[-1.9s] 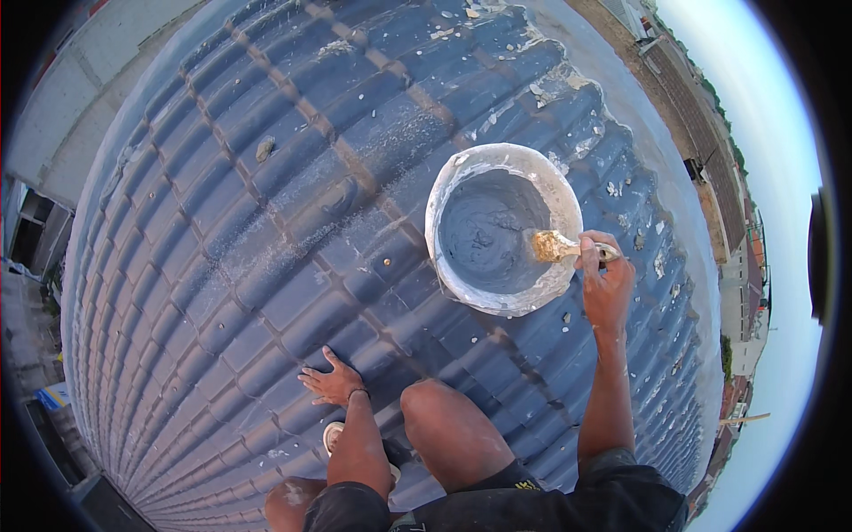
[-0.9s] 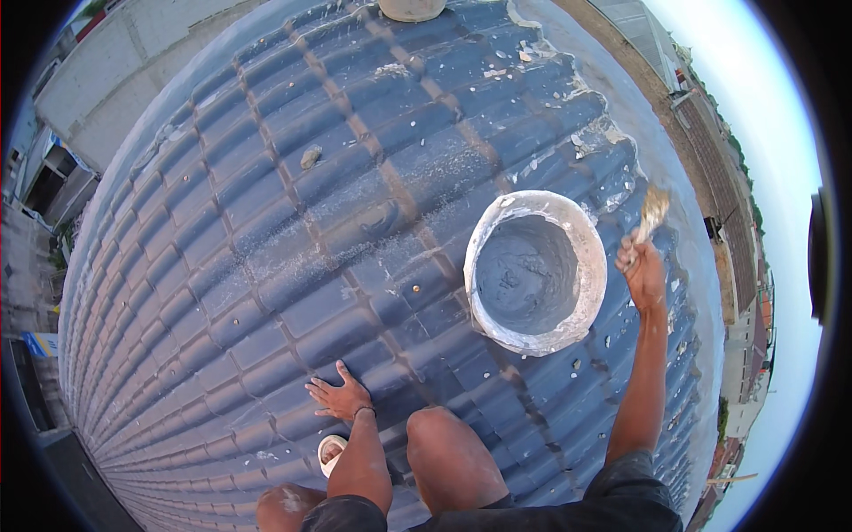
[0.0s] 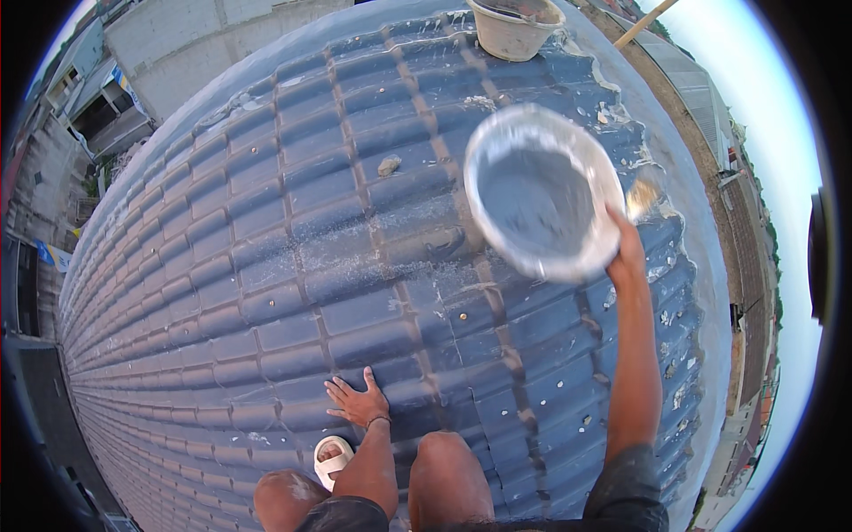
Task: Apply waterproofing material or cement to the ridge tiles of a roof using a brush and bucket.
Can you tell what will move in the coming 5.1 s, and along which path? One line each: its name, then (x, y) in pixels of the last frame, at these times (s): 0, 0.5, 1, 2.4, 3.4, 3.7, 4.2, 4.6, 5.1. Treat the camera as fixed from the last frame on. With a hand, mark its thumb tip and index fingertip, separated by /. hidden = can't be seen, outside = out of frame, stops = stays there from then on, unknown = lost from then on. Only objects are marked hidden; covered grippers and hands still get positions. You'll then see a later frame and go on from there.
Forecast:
wooden-handled paint brush: (639, 202) (579, 128) (628, 167) (568, 223) (588, 240) (589, 246) (582, 247) (576, 251) (578, 254)
white bucket of grey coating: (543, 194) (510, 99) stops
right hand: (608, 206)/(597, 197) (549, 110)/(540, 127) (599, 168)/(601, 175) (559, 234)/(575, 225) (579, 246)/(595, 232) (582, 250)/(598, 238) (577, 248)/(587, 249) (575, 251)/(583, 260) (574, 258)/(584, 260)

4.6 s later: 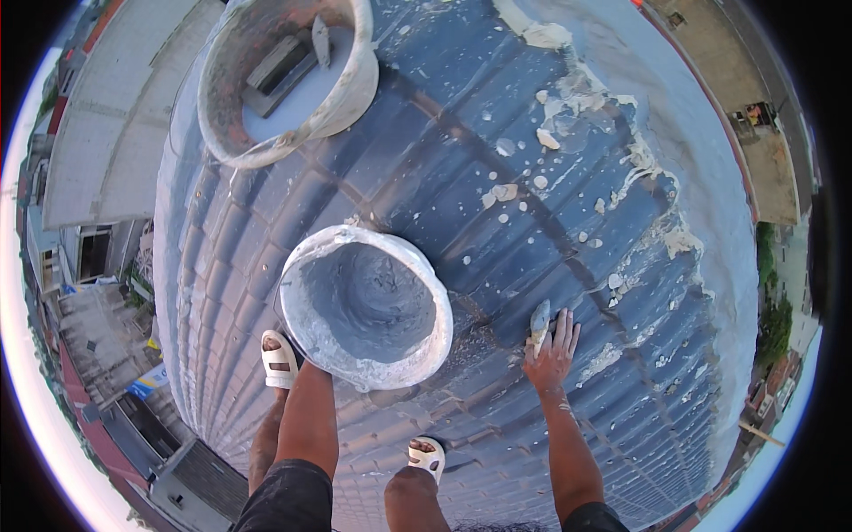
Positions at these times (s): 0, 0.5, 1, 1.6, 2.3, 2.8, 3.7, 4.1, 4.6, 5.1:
wooden-handled paint brush: (539, 329) (543, 328) (533, 322) (544, 326) (558, 301) (565, 314) (505, 126) (571, 242) (532, 233) (525, 249)
left hand: (331, 315)/(322, 304) (329, 314)/(323, 306) (294, 204)/(272, 192) (326, 217)/(291, 188) (331, 212)/(296, 186) (340, 217)/(307, 190) (341, 219)/(311, 178) (340, 217)/(310, 169) (333, 217)/(304, 170) (332, 220)/(303, 172)
right hand: (534, 339)/(549, 333) (536, 343)/(552, 331) (529, 339)/(543, 326) (537, 339)/(553, 328) (542, 312)/(555, 313) (551, 315)/(563, 320) (512, 176)/(525, 161) (542, 248)/(560, 257) (515, 248)/(531, 248) (520, 264)/(534, 268)

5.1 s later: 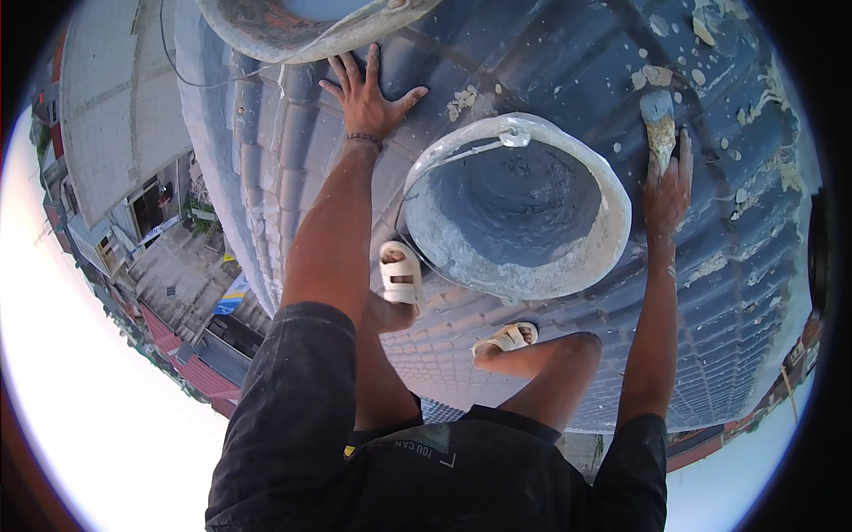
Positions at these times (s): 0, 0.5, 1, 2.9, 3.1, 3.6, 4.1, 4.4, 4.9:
wooden-handled paint brush: (660, 136) (663, 132) (670, 118) outside outside outside outside outside outside
right hand: (657, 152)/(668, 158) (662, 148)/(672, 155) (669, 148)/(686, 131) outside outside unknown

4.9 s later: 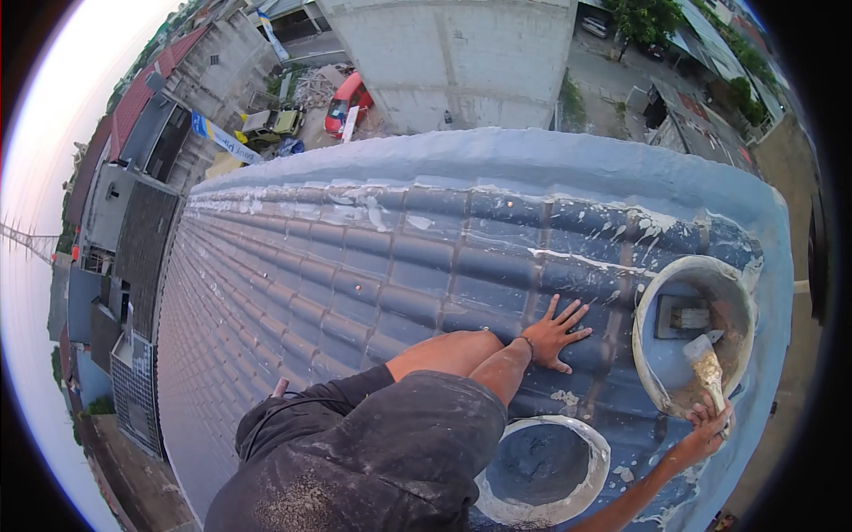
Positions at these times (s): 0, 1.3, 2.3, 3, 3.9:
wooden-handled paint brush: (710, 378) outside (698, 518) (681, 510) (679, 524)
right hand: (727, 406)/(721, 395) outside (693, 527)/(697, 523) (681, 513)/(684, 515) (674, 527)/(678, 524)

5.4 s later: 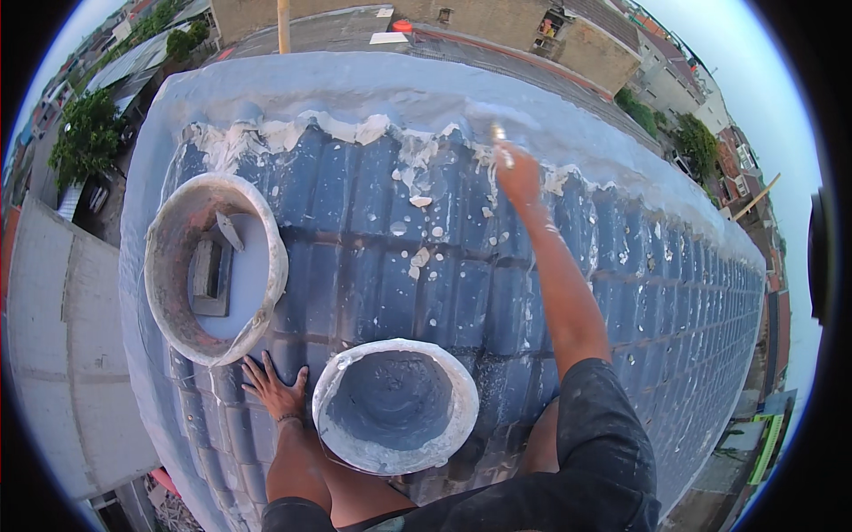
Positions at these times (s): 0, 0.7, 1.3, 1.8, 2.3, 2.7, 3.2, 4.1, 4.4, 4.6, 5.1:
wooden-handled paint brush: (501, 140) (506, 145) (529, 135) (508, 139) (488, 123) (460, 110) (437, 104) (447, 115) (430, 113) (465, 98) (304, 146)
right hand: (504, 147)/(504, 138) (507, 157)/(505, 146) (530, 154)/(528, 151) (510, 146)/(505, 140) (489, 130)/(484, 122) (460, 118)/(458, 113) (434, 118)/(432, 113) (442, 120)/(435, 114) (425, 117)/(421, 113) (448, 99)/(450, 95) (306, 110)/(292, 124)

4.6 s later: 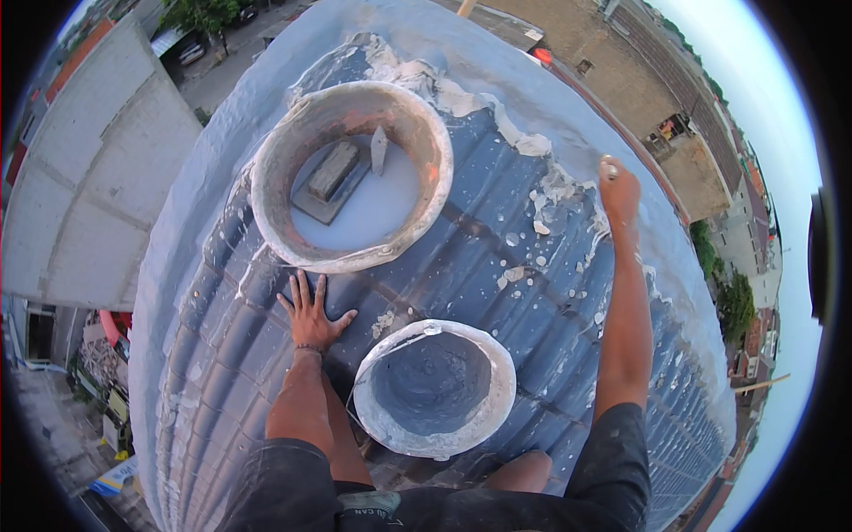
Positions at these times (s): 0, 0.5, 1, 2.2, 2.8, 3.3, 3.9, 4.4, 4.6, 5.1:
wooden-handled paint brush: (608, 168) (505, 130) (588, 227) (427, 389) (427, 389) (500, 345) hidden hidden hidden hidden
white bucket of grey coating: (434, 388) (434, 388) (434, 388) (434, 388) (460, 373) (569, 351) (658, 292) (651, 297) stops
right hand: (604, 163)/(605, 160) (565, 117)/(537, 114) (645, 219)/(608, 213) (527, 343)/(539, 334) (527, 377)/(528, 361) (603, 396)/(591, 381) (658, 342)/(645, 331) (644, 338)/(622, 334) (553, 327)/(552, 314) (399, 214)/(417, 210)

